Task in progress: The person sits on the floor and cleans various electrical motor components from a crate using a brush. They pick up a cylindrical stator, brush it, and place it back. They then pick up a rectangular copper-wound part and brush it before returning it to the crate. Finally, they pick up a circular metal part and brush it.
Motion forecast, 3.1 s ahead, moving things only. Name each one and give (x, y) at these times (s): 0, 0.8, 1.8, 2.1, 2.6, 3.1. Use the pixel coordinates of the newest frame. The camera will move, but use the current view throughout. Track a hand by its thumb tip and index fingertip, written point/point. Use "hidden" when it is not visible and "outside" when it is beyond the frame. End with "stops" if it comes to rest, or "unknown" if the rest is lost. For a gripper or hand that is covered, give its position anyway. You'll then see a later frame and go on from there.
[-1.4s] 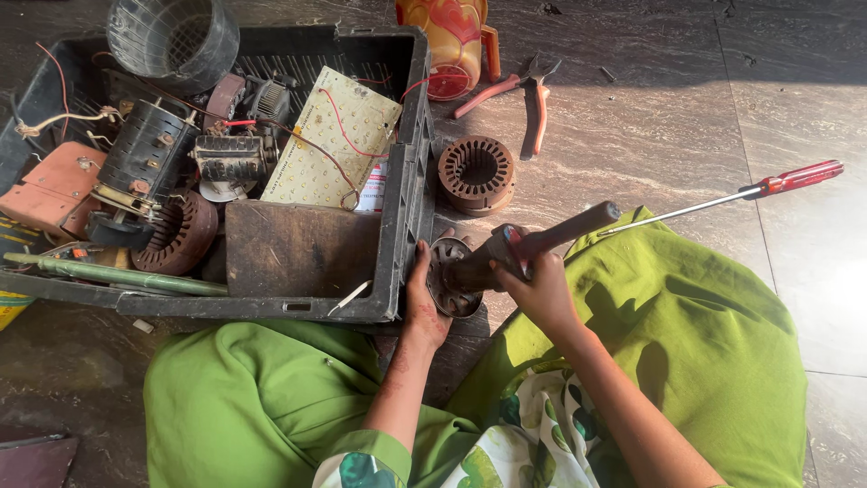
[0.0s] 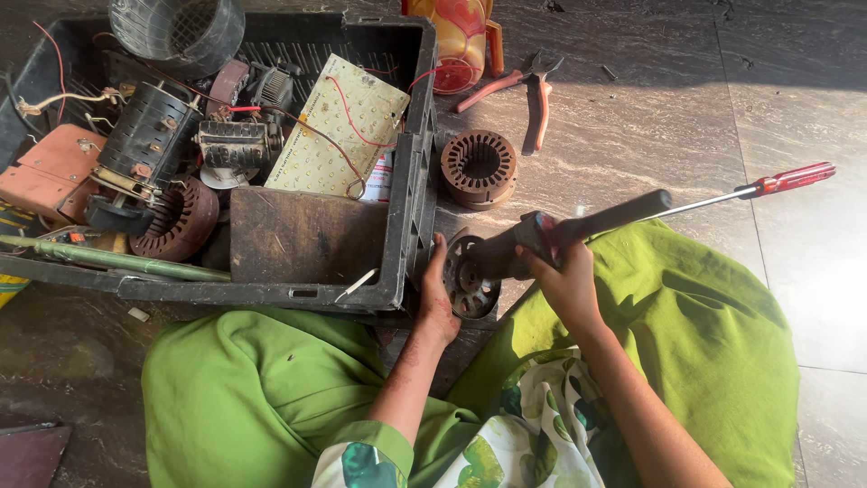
dark metal hammering tool with long handle: (549, 239) (541, 240) (536, 245) (530, 266) (534, 249) (564, 238)
right hand: (520, 251)/(532, 229) (506, 255)/(517, 238) (515, 265)/(522, 237) (496, 305)/(496, 268) (515, 266)/(523, 239) (523, 255)/(541, 226)

